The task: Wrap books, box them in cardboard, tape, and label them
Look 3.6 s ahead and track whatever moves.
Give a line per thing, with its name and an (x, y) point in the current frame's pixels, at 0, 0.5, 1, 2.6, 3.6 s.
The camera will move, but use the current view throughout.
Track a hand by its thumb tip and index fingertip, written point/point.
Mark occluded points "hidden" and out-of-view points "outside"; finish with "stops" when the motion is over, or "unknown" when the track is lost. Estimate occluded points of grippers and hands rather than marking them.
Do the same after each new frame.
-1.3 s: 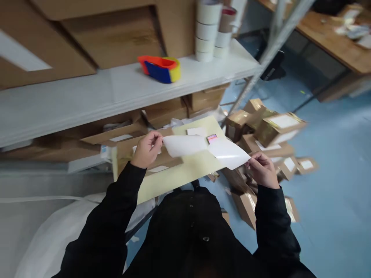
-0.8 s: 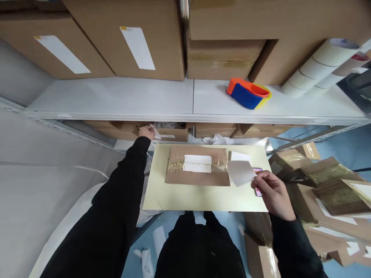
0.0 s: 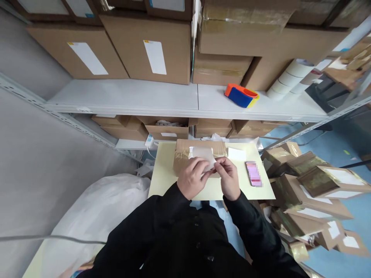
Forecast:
white adhesive label: (203, 157) (207, 170) (201, 154) (201, 157) outside
small taped cardboard box: (198, 151) (198, 151) (198, 151) (199, 163) outside
left hand: (211, 174)/(212, 169) (192, 170)/(190, 170) (190, 153)/(188, 151) (181, 156)/(178, 153) (338, 257)/(326, 250)
right hand: (215, 164)/(216, 166) (224, 170)/(226, 171) (213, 153)/(214, 155) (222, 158)/(226, 158) outside

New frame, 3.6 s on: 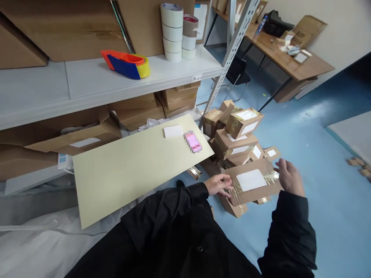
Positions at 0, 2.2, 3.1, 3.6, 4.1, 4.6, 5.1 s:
white book with brown illustration: hidden outside outside outside (73, 223) (123, 165) (123, 169)
left hand: (231, 181)/(230, 179) outside outside outside (59, 273)/(67, 259) (103, 197)/(110, 194) (102, 193)/(115, 186)
right hand: (278, 160)/(274, 161) outside outside outside (76, 192)/(88, 183) (132, 144)/(137, 142) (124, 141)/(120, 132)

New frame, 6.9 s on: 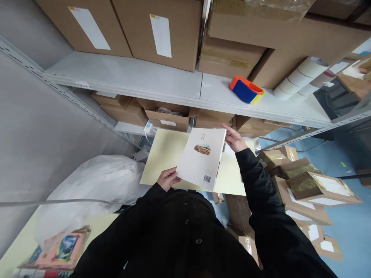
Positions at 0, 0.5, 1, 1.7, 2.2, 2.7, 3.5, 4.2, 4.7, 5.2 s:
white book with brown illustration: (202, 158) (200, 155) (197, 152) (199, 154) (182, 152) (166, 146) stops
orange and blue tape dispenser: (246, 90) (246, 90) (246, 90) (246, 90) (246, 90) (246, 90) (246, 90) (246, 90) (247, 90) (250, 105)
left hand: (179, 173)/(180, 168) (172, 171)/(183, 169) (178, 168)/(178, 165) (179, 171)/(178, 163) (170, 169)/(168, 162) (152, 160)/(153, 153) (153, 156)/(151, 150) (208, 136)/(208, 132) (254, 85)/(249, 88) (258, 112)/(246, 104)
right hand: (224, 136)/(221, 128) (215, 132)/(215, 130) (212, 138)/(214, 138) (225, 133)/(223, 136) (194, 162)/(194, 157) unknown

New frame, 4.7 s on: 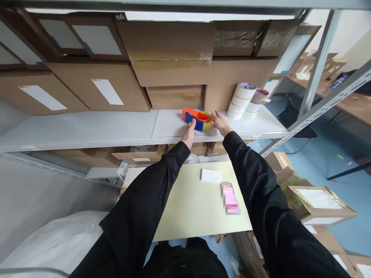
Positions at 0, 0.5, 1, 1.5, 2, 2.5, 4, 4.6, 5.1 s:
orange and blue tape dispenser: (198, 120) (202, 133) (206, 199) stops
left hand: (194, 117)/(196, 119) (202, 144)/(192, 136) (203, 209)/(200, 201) (205, 213)/(201, 202) (164, 213)/(163, 209) (95, 265)/(95, 259) outside outside (53, 244)/(60, 250)

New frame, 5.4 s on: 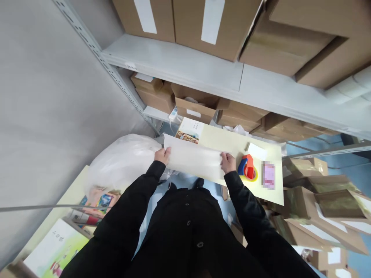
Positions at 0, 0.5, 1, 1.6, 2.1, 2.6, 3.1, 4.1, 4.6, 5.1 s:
white book with brown illustration: (190, 131) (190, 131) (190, 131) (189, 132) (189, 114) (201, 109) (205, 127) (211, 157) (223, 160) (207, 157)
translucent white foam sheet: (194, 159) (205, 160) (203, 160) (187, 150) (187, 150) (187, 150) (187, 150) (198, 152) (216, 155) (208, 158)
left hand: (169, 149)/(168, 156) (180, 157)/(179, 159) (187, 167)/(187, 160) (179, 138)/(178, 137) (176, 126)/(175, 122) (184, 122)/(184, 117) unknown
right hand: (222, 153)/(220, 157) (223, 164)/(222, 162) (212, 170)/(211, 164) (193, 140)/(194, 137) (197, 125)/(199, 121) (213, 126)/(216, 122) unknown

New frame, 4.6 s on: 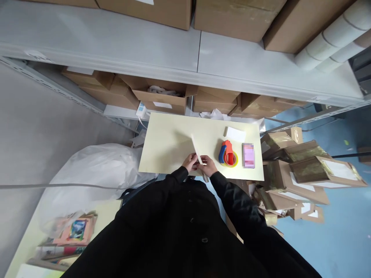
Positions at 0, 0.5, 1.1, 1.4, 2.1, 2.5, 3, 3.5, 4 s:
white book with brown illustration: (198, 156) (184, 154) (183, 156) (185, 157) (173, 147) (166, 146) (156, 130) (161, 127) (161, 128)
translucent white foam sheet: (187, 154) (183, 156) (182, 157) (184, 157) (171, 147) (165, 147) (155, 130) (161, 128) (160, 129)
left hand: (197, 155)/(197, 155) (178, 158)/(175, 153) (180, 168)/(170, 159) (180, 169)/(171, 157) (180, 153)/(175, 152) (158, 144)/(159, 145) (147, 128)/(147, 130) (151, 130)/(148, 124) (151, 148)/(152, 143)
right hand: (197, 166)/(198, 159) (175, 169)/(179, 159) (193, 163)/(196, 158) (195, 164)/(197, 160) (172, 162)/(176, 156) (172, 151)/(178, 144) (169, 135)/(174, 128) (170, 134)/(177, 128) (191, 167)/(195, 162)

